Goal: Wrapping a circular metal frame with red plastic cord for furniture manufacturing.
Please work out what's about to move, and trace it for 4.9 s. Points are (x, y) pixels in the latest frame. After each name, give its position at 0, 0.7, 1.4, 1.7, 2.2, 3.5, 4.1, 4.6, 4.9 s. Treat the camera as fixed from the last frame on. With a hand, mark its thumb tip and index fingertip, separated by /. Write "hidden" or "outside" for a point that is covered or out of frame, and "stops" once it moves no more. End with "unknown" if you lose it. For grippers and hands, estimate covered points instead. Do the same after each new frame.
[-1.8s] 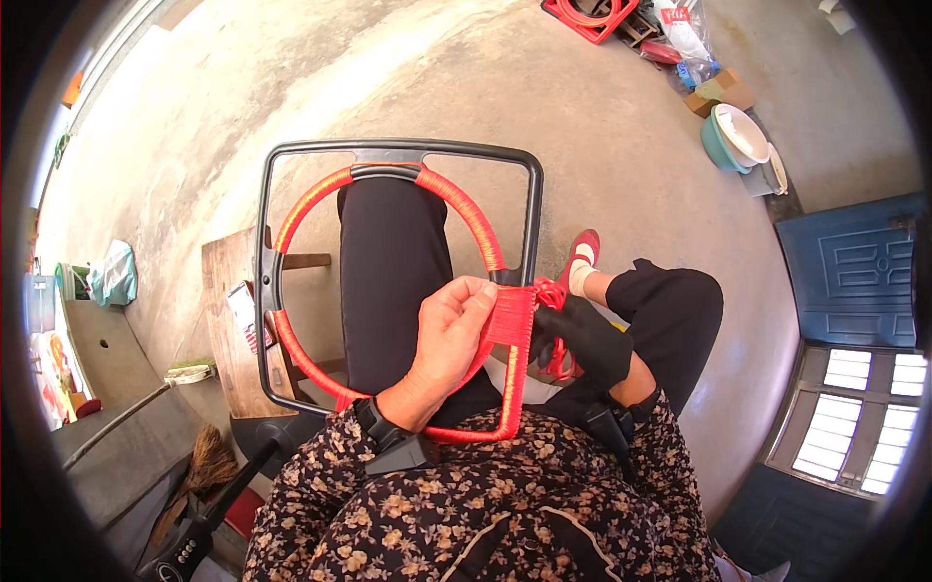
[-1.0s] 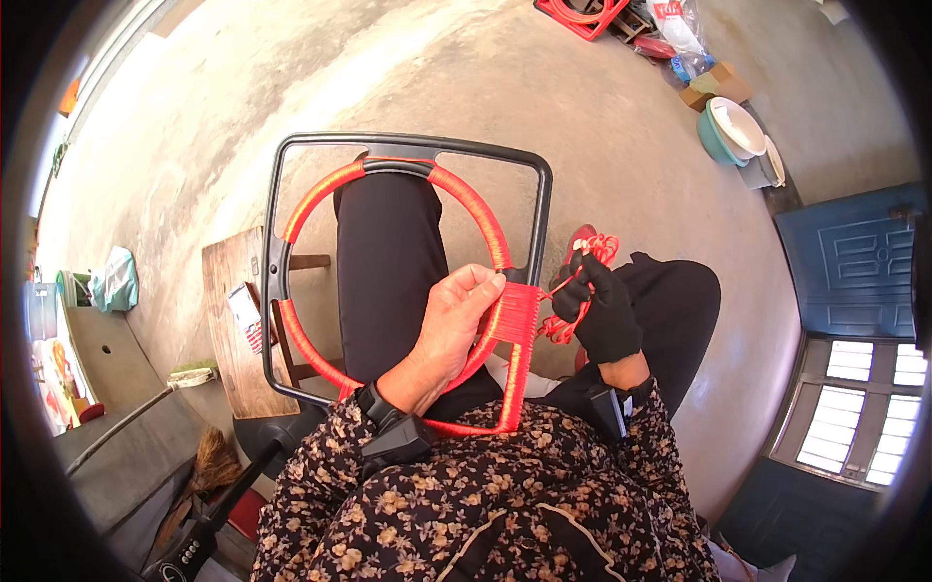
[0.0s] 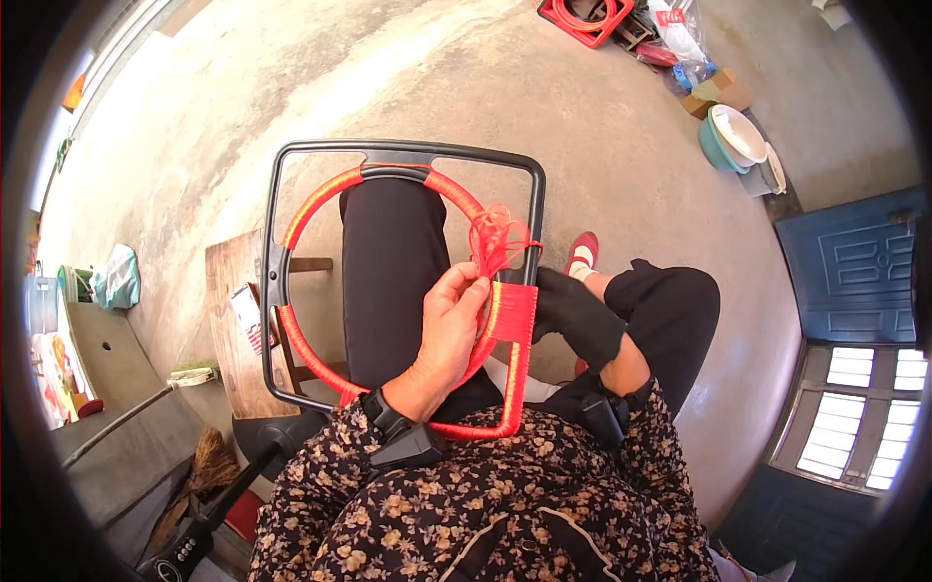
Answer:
bundle of red plastic cord: (492, 244) (744, 329) (550, 307) (617, 302) (479, 289) (605, 299) (673, 297) (489, 287) (467, 248)
left hand: (481, 277)/(494, 273) (481, 273)/(498, 271) (502, 287)/(505, 284) (492, 276)/(504, 281) (481, 278)/(489, 272) (499, 276)/(509, 280) (485, 270)/(502, 274) (450, 253)/(481, 241) (478, 268)/(487, 260)
right hand: (522, 284)/(513, 288) (694, 310)/(709, 287) (542, 309)/(530, 302) (615, 300)/(605, 291) (545, 260)/(560, 227) (589, 288)/(579, 298) (702, 266)/(690, 253) (528, 275)/(513, 234) (561, 257)/(542, 253)

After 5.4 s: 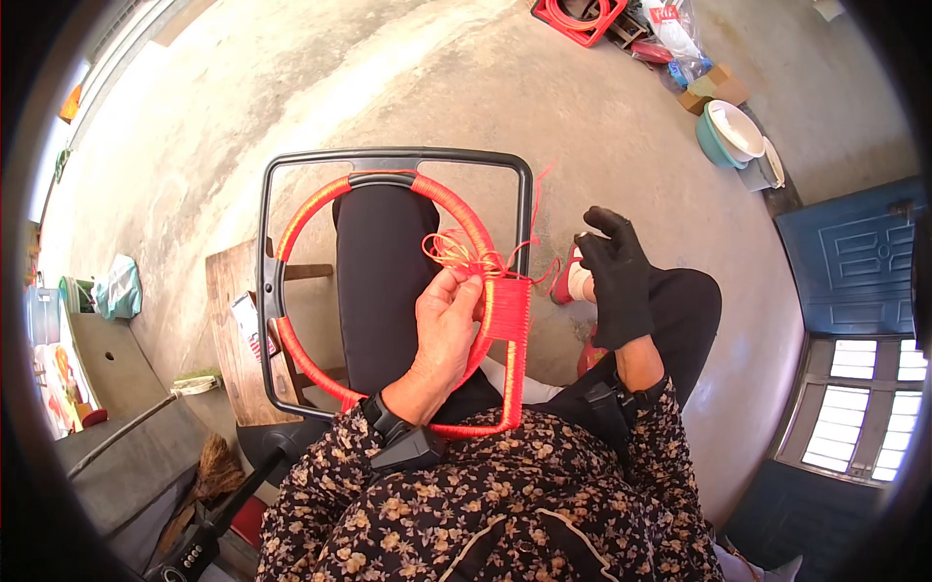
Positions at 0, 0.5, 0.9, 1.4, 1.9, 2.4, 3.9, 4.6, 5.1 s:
bundle of red plastic cord: (466, 256) (472, 254) (496, 264) (680, 281) (730, 275) (563, 276) (535, 313) (639, 260) (549, 277)
right hand: (575, 240)/(584, 216) (552, 234)/(552, 221) (537, 283)/(532, 277) (695, 252)/(672, 251) (742, 265)/(729, 264) (557, 279)/(553, 297) (512, 281)/(524, 245) (635, 259)/(637, 252) (534, 277)/(531, 283)

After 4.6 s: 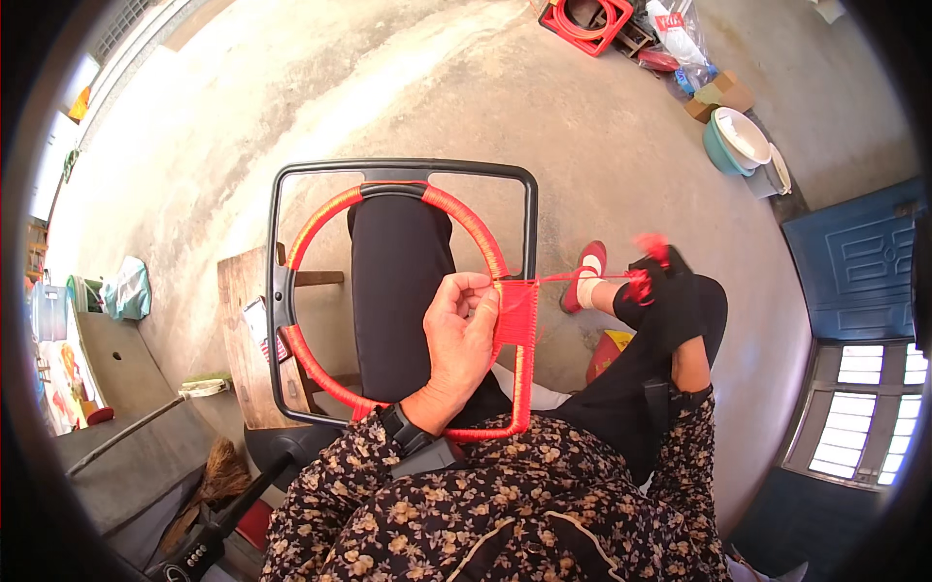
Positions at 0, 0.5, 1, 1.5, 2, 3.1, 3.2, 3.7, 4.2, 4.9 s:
black square metal frame with red-wrapped ring: (399, 294) (403, 296) (407, 298) (406, 293) (406, 294) (415, 291) stops
bundle of red plastic cord: (644, 269) (556, 287) (592, 293) (660, 293) (570, 295) (569, 287) (568, 287) (563, 287) (617, 264) (484, 268)
left hand: (491, 291)/(486, 285) (499, 295)/(493, 293) (505, 296)/(501, 297) (496, 285)/(502, 291) (495, 285)/(506, 291) (515, 298)/(510, 296) (512, 297)/(509, 294) (506, 284)/(508, 278) (489, 271)/(497, 264) (502, 289)/(508, 279)
right hand: (640, 268)/(642, 261) (541, 286)/(538, 293) (557, 285)/(550, 297) (578, 291)/(568, 306) (556, 289)/(540, 299) (556, 280)/(551, 297) (552, 282)/(548, 296) (539, 297)/(536, 291) (612, 268)/(622, 255) (534, 304)/(522, 296)

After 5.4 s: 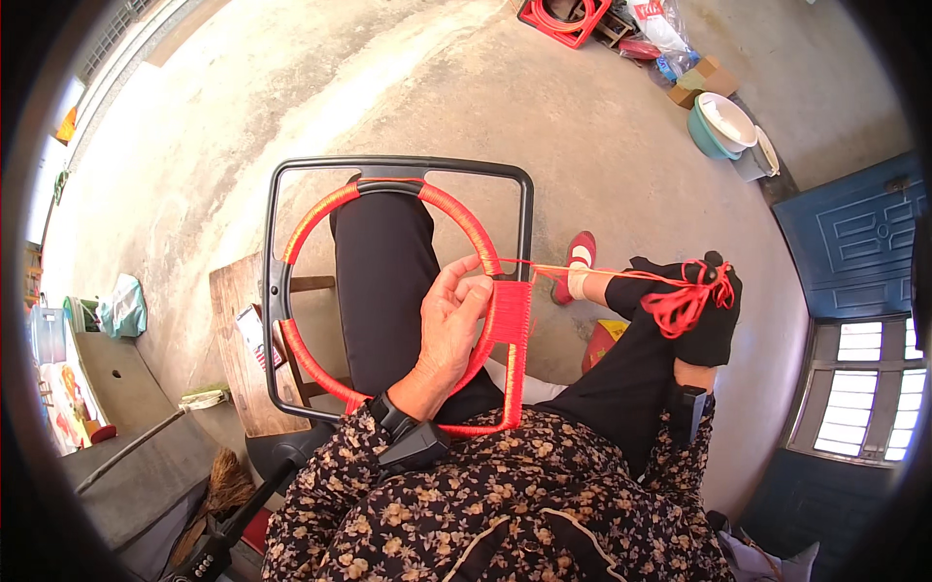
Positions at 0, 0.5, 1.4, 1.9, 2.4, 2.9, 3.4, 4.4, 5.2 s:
bundle of red plastic cord: (687, 301) (553, 295) (673, 280) (668, 286) (480, 297) (484, 302) (710, 273) (576, 274) (544, 280)
left hand: (486, 278)/(488, 264) (492, 280)/(485, 253) (515, 295)/(518, 286) (490, 282)/(504, 279) (494, 294)/(502, 292) (487, 293)/(482, 289) (482, 289)/(478, 283) (491, 291)/(482, 283) (493, 294)/(484, 290)
right hand: (595, 278)/(584, 261) (542, 317)/(540, 313) (718, 330)/(720, 322) (570, 269)/(571, 251) (505, 300)/(504, 250) (491, 300)/(479, 261) (707, 237)/(700, 228) (581, 246)/(572, 257) (531, 268)/(528, 279)

